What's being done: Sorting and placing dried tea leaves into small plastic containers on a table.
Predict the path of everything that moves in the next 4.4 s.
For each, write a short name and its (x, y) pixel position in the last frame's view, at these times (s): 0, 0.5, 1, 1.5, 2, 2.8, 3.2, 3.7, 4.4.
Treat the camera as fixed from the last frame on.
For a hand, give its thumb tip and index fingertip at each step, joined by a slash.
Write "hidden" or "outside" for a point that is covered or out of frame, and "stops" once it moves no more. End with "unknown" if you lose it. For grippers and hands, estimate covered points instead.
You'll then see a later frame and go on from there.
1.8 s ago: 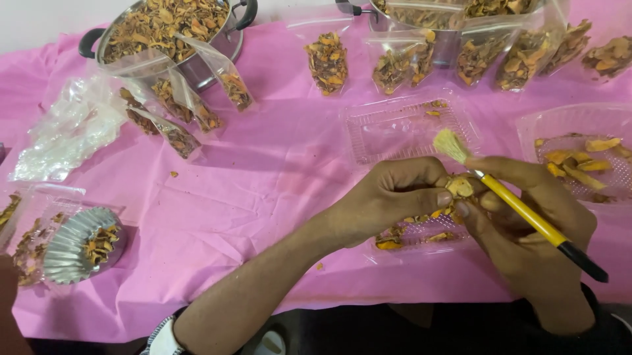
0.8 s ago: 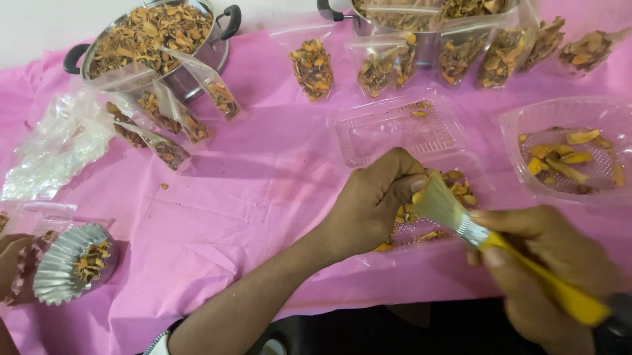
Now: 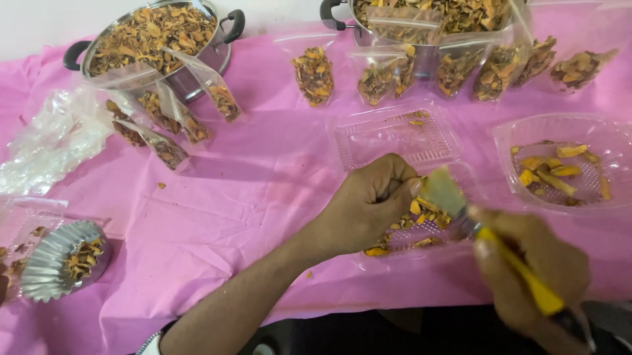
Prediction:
yellow-handled paintbrush: (501, 250) (486, 196) (533, 224) (529, 191) (591, 85) (472, 211) (476, 200) (479, 235) (446, 241)
round pale dried slice: (420, 185) (431, 188) (432, 174) (432, 173) (565, 157) hidden hidden hidden hidden
small yellow-brown dried slice: hidden hidden hidden hidden hidden hidden (423, 189) (403, 180) hidden
left hand: (417, 185)/(406, 198) (417, 183)/(410, 200) (412, 183)/(402, 193) (411, 183)/(400, 194) (394, 220)/(400, 212) (406, 205)/(387, 220) (409, 196)/(413, 209) (391, 188)/(385, 190) (391, 176)/(387, 189)
right hand: (487, 237)/(484, 211) (434, 193)/(434, 187) (520, 225)/(509, 180) (507, 182)/(482, 151) (562, 121)/(555, 125) (433, 210)/(428, 193) (421, 191)/(425, 191) (465, 211)/(459, 188) (423, 228)/(417, 198)

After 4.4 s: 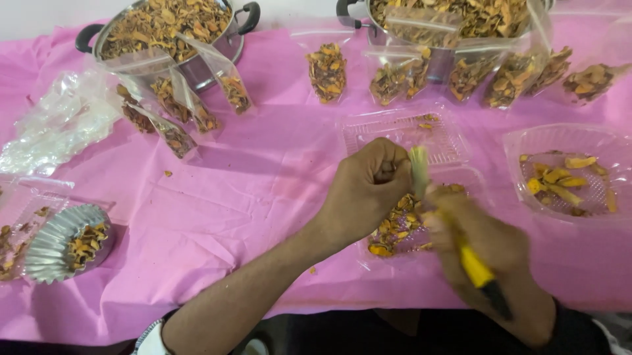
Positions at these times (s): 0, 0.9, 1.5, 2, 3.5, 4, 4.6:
yellow-handled paintbrush: (457, 237) (501, 186) (487, 193) (519, 220) (470, 206) (487, 203) (481, 198)
small yellow-brown dried slice: hidden (437, 179) (428, 182) (418, 169) hidden hidden hidden
left hand: (406, 169)/(402, 182) (424, 174)/(437, 184) (420, 201)/(414, 198) (419, 178)/(404, 188) (381, 204)/(410, 202) (435, 186)/(433, 198) (428, 180)/(417, 194)
right hand: (435, 223)/(429, 193) (449, 182)/(445, 173) (439, 186)/(432, 186) (499, 219)/(489, 184) (443, 220)/(435, 212) (433, 204)/(444, 193) (462, 187)/(453, 171)

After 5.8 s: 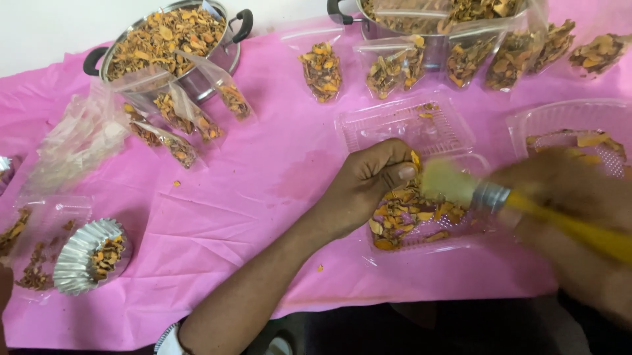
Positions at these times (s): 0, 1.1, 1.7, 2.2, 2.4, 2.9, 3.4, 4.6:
yellow-handled paintbrush: (533, 209) (461, 195) (503, 185) (537, 232) (504, 181) outside (460, 182) (527, 245)
thin yellow dried slice: (415, 161) (420, 162) (423, 168) (421, 166) (429, 172) hidden hidden hidden
left hand: (414, 166)/(409, 180) (421, 171)/(411, 185) (420, 171)/(419, 182) (418, 174)/(409, 190) (420, 178)/(429, 181) (378, 199)/(412, 197) (375, 210)/(396, 213) (422, 187)/(408, 200)
right hand: (507, 213)/(483, 194) (414, 197)/(428, 177) (451, 159)/(448, 171) (505, 208)/(477, 190) (461, 176)/(458, 148) (600, 124)/(603, 108) (431, 198)/(418, 189) (489, 216)/(465, 209)

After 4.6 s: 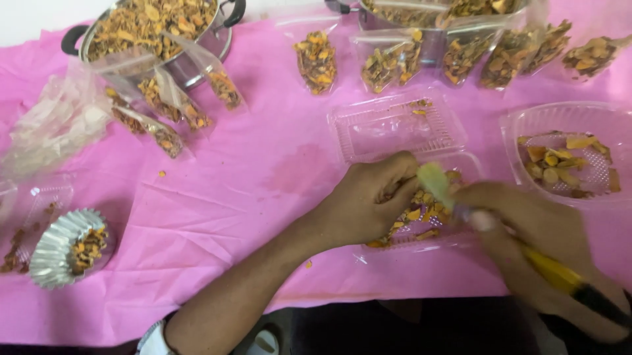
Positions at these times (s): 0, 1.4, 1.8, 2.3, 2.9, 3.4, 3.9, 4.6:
yellow-handled paintbrush: (518, 245) (485, 196) (522, 250) (493, 203) (560, 217) (517, 232) (511, 252) (502, 258)
curled yellow dried strip: hidden (440, 163) (425, 170) (451, 178) hidden hidden hidden hidden
small yellow dried chip: hidden hidden hidden hidden hidden hidden (425, 198) (418, 173)
left hand: (416, 184)/(402, 196) (419, 180)/(418, 192) (412, 181)/(401, 195) (431, 196)/(446, 195) (396, 212)/(393, 223) (401, 211)/(391, 223) (409, 208)/(412, 204) (413, 173)/(411, 184)
right hand: (482, 215)/(458, 207) (442, 173)/(432, 163) (488, 235)/(459, 234) (440, 195)/(452, 183) (528, 200)/(521, 171) (488, 224)/(482, 202) (479, 231)/(478, 225) (471, 229)/(445, 234)

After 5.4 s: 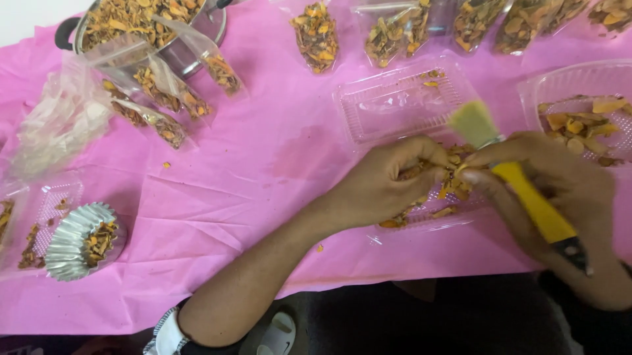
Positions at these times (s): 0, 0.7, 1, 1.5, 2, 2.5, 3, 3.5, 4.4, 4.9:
yellow-handled paintbrush: (518, 183) (569, 161) (502, 176) (494, 185) (547, 200) (554, 199) (477, 168) (527, 159) (565, 201) (518, 163)
oblong yellow dried slice: hidden hidden (448, 162) (444, 179) (439, 151) (435, 148) (432, 147) (450, 145) (441, 139) (456, 152)
left hand: (436, 171)/(443, 171) (383, 178)/(404, 184) (433, 165)/(432, 180) (434, 185)/(431, 199) (430, 149)/(420, 170) (425, 147)/(420, 166) (430, 150)/(421, 168) (442, 155)/(459, 147) (426, 159)/(416, 163) (434, 171)/(438, 171)
right hand: (467, 168)/(470, 167) (537, 153)/(527, 146) (451, 177)/(459, 159) (448, 185)/(447, 178) (512, 179)/(500, 128) (502, 190)/(472, 173) (437, 173)/(441, 151) (460, 146)/(456, 151) (565, 165)/(519, 191) (464, 156)/(459, 147)

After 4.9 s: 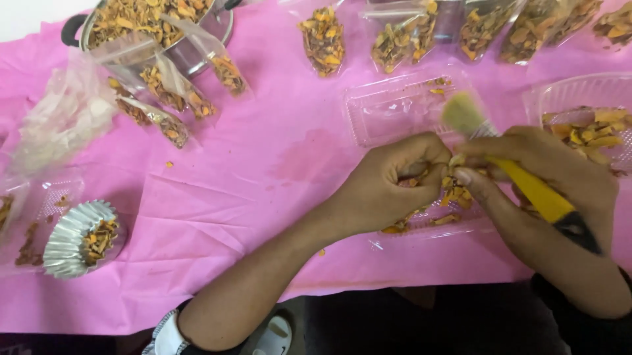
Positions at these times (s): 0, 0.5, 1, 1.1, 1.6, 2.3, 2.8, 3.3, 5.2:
yellow-handled paintbrush: (517, 176) (515, 176) (513, 177) (506, 179) (496, 179) (570, 165) (515, 230) (546, 184) (622, 146)
flat orange dried slice: hidden hidden hidden hidden (432, 182) (443, 174) (432, 170) (438, 165) hidden
left hand: (434, 181)/(439, 181) (368, 197)/(383, 194) (358, 195)/(373, 190) (358, 192)/(372, 190) (416, 180)/(398, 195) (416, 190)/(408, 186) (411, 185)/(400, 175) (411, 183)/(402, 180) (437, 183)/(432, 171)

